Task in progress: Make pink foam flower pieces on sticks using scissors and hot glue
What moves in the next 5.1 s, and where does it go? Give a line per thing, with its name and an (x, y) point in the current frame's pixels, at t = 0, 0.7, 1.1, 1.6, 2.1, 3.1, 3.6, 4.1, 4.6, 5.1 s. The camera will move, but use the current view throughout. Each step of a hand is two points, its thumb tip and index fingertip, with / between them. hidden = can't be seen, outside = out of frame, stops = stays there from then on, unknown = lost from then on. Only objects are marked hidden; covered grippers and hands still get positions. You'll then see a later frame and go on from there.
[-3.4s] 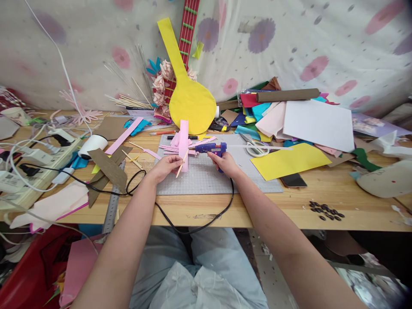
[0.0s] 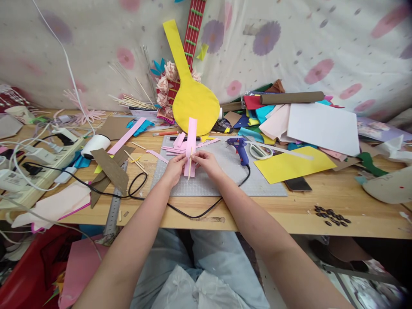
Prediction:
long pink foam strip: (191, 147) (193, 153) (194, 153) (194, 153) (196, 150) (204, 149) (205, 148) (204, 147) (179, 140) (164, 138)
left hand: (189, 158)/(192, 155) (192, 159)/(197, 157) (196, 170)/(198, 156) (195, 171)/(198, 155) (197, 171)/(196, 153) (197, 172)/(199, 153) (195, 156)/(199, 155) (197, 160)/(198, 160) (186, 153)/(186, 153) (180, 150)/(178, 151)
right hand: (191, 156)/(192, 159) (194, 155)/(194, 159) (194, 155)/(194, 158) (199, 150)/(200, 154) (198, 149)/(203, 149) (197, 149)/(203, 143) (198, 148)/(204, 142) (196, 150)/(199, 146) (193, 148)/(192, 147) (187, 160)/(191, 161)

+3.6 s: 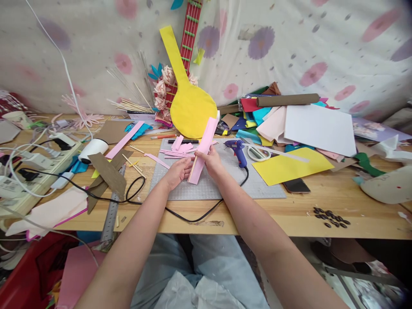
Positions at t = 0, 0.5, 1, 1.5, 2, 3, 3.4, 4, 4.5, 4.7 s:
long pink foam strip: (203, 151) (202, 150) (177, 143) (162, 142) (161, 143) (163, 146) (161, 145) (160, 146) (160, 145) (166, 143)
left hand: (193, 159)/(197, 158) (195, 163)/(196, 163) (184, 156)/(184, 156) (178, 153)/(176, 154) (185, 159)/(182, 154) (180, 157)/(180, 153) (180, 157)/(179, 152) stops
right hand: (196, 151)/(202, 145) (194, 153)/(196, 149) (191, 151)/(190, 150) (186, 163)/(190, 164) (186, 162)/(190, 164) (185, 165)/(187, 168) (185, 164)/(186, 167) stops

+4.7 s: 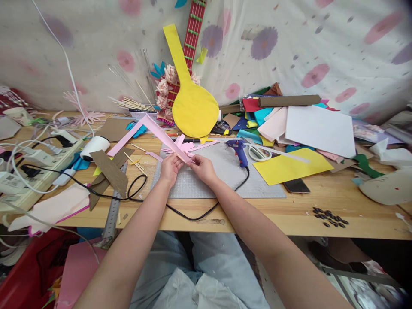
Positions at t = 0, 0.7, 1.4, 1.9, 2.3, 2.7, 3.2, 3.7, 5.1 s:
long pink foam strip: (168, 142) (170, 136) (169, 136) (170, 135) (172, 139) (185, 142) (187, 142) (169, 140) (173, 141)
left hand: (180, 153)/(181, 152) (187, 157)/(184, 156) (186, 157)/(182, 155) (187, 158)/(182, 156) (184, 156)/(182, 154) (192, 159)/(191, 157) (193, 160)/(191, 157) (184, 155)/(181, 154) (182, 154)/(181, 152)
right hand: (188, 163)/(189, 164) (187, 163)/(189, 164) (187, 161)/(187, 164) (185, 167)/(187, 166) (184, 166)/(187, 167) (188, 153)/(190, 158) (188, 153)/(190, 158) (184, 167)/(186, 158) (185, 167)/(186, 167)

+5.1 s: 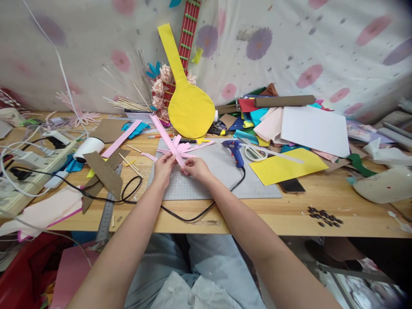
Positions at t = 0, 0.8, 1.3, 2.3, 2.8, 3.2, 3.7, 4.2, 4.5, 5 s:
blue hot glue gun: (234, 148) (234, 148) (234, 148) (203, 165) (203, 165) (203, 165) (203, 165) (202, 163) (203, 163) (205, 166)
long pink foam strip: (168, 142) (161, 144) (163, 143) (161, 144) (160, 143) (160, 143) (160, 143) (164, 143) stops
left hand: (177, 155)/(176, 153) (170, 152)/(168, 152) (172, 152)/(169, 153) (170, 152)/(168, 152) (170, 152)/(168, 152) (170, 152)/(167, 152) (170, 152)/(168, 152) (173, 153)/(171, 153) stops
right hand: (181, 168)/(182, 168) (197, 164)/(199, 166) (230, 155)/(239, 155) (200, 172)/(201, 169) (200, 172)/(201, 169) (200, 172)/(201, 169) (200, 172)/(203, 171) (199, 170)/(201, 168) (199, 170)/(202, 168) (201, 174)/(203, 172)

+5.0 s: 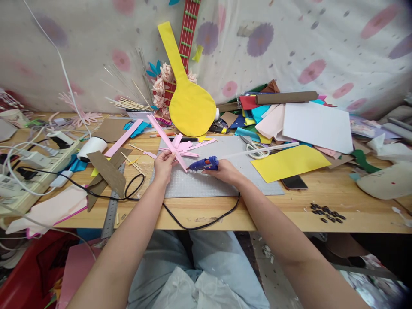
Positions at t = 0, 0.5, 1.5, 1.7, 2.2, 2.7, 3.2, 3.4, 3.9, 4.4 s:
blue hot glue gun: (207, 164) (207, 163) (207, 156) (208, 154) (221, 146) (234, 146) stops
long pink foam strip: (168, 143) (170, 143) (185, 151) (187, 152) (187, 152) (171, 143) (164, 142) (164, 141) stops
left hand: (177, 152)/(173, 152) (178, 153)/(175, 152) (189, 159)/(187, 157) (190, 161)/(188, 159) (189, 161)/(189, 160) (180, 153)/(178, 152) (176, 151)/(174, 150) (177, 151)/(175, 151) (181, 154)/(177, 153) (182, 154)/(177, 153)
right hand: (203, 172)/(205, 170) (203, 171)/(206, 170) (202, 162)/(206, 162) (203, 161)/(207, 160) (214, 150)/(215, 154) (228, 148)/(235, 149) (220, 163)/(230, 164) (191, 168)/(194, 160) (181, 165)/(184, 162) (181, 165)/(183, 163)

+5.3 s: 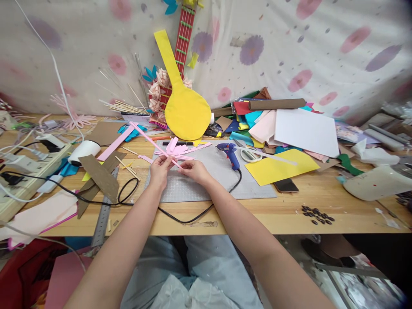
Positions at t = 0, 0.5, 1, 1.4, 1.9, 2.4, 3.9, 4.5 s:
left hand: (174, 156)/(171, 157) (173, 156)/(169, 157) (169, 155)/(169, 155) (166, 154)/(167, 155) (163, 153)/(165, 155) (175, 157)/(175, 158) stops

